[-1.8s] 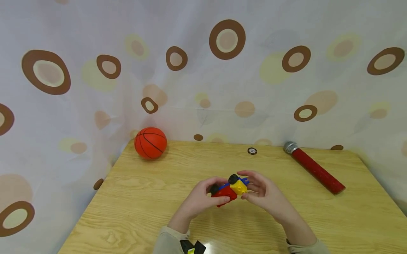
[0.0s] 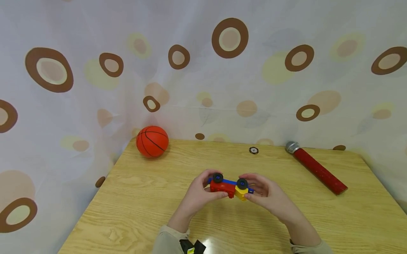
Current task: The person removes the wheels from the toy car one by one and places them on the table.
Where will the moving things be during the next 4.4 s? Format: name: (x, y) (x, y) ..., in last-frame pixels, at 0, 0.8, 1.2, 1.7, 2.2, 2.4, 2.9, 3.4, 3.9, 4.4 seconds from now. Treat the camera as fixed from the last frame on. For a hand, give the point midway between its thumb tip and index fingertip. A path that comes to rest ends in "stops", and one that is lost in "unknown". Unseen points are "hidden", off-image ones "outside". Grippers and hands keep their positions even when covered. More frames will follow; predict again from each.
black toy wheel: (242, 184) (243, 187) (242, 188) (242, 191) (241, 195) (241, 196) stops
black toy wheel: (218, 178) (219, 178) (219, 176) (222, 176) (227, 175) (229, 175) stops
right hand: (244, 182) (244, 187) (243, 187) (243, 186) (241, 190) (241, 191) (242, 193) (242, 193) (243, 196) (242, 199)

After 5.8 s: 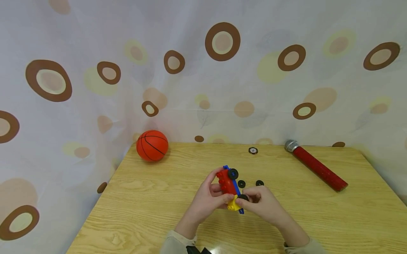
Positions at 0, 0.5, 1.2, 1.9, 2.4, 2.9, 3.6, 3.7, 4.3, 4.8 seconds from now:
black toy wheel: (244, 198) (242, 198) (250, 188) (256, 179) (264, 176) (270, 172) (277, 169) (277, 170) (280, 174) (281, 178)
right hand: (247, 200) (246, 199) (252, 189) (257, 181) (264, 177) (272, 174) (279, 170) (280, 170) (283, 169) (282, 173)

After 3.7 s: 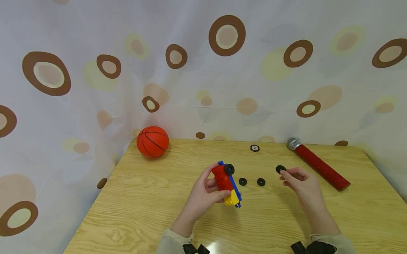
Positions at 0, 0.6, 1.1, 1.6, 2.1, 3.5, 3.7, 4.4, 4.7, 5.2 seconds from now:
red, yellow and blue toy car: (227, 185) (227, 185) (227, 185) (227, 185) (227, 185) (224, 183) (225, 184) (229, 187) (232, 188) (236, 191)
black toy wheel: (280, 169) (284, 173) (284, 177) (282, 179) (280, 180) (278, 183) (278, 184) (278, 184) (278, 184) hidden
black toy wheel: (229, 169) (229, 169) (229, 170) (229, 169) (230, 169) (226, 169) (227, 169) (232, 172) (236, 174) (241, 177)
left hand: (229, 175) (229, 175) (230, 175) (230, 175) (230, 174) (227, 173) (228, 174) (232, 176) (235, 178) (239, 180)
right hand: (283, 169) (286, 168) (284, 172) (284, 176) (282, 178) (282, 179) (283, 176) (277, 165) (274, 166) (267, 167)

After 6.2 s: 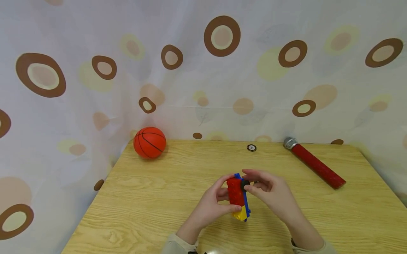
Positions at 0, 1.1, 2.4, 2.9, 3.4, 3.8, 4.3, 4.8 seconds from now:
red, yellow and blue toy car: (238, 198) (236, 198) (236, 200) (236, 201) (231, 195) (230, 195) stops
black toy wheel: (245, 185) (245, 187) (244, 189) (245, 190) (249, 184) (255, 181) (262, 178) (269, 177)
left hand: (242, 187) (239, 182) (239, 185) (239, 185) (234, 181) (232, 180) stops
right hand: (246, 176) (244, 184) (244, 186) (244, 186) (249, 180) (256, 175) (264, 173) (268, 173)

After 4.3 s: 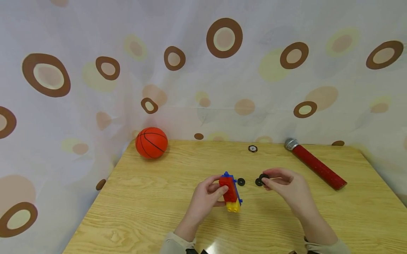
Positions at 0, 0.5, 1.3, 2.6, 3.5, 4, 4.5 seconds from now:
black toy wheel: (264, 179) (270, 177) (280, 177) (294, 181) (294, 184) stops
right hand: (265, 174) (269, 174) (279, 174) (294, 179) (293, 181) stops

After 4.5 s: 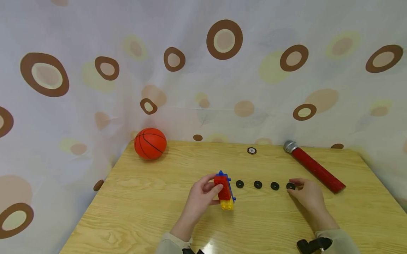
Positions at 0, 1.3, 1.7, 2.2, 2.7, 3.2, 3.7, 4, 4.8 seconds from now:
red, yellow and blue toy car: (225, 191) (222, 189) (226, 192) (235, 197) (240, 199) (241, 194) (239, 195) (239, 197) (237, 204)
left hand: (226, 177) (227, 175) (231, 176) (238, 185) (243, 190) (239, 194) (234, 195) (233, 197) (232, 203)
right hand: (291, 184) (276, 170) (262, 175) (251, 179) (250, 186) (255, 185) (256, 190) (255, 189) (254, 204)

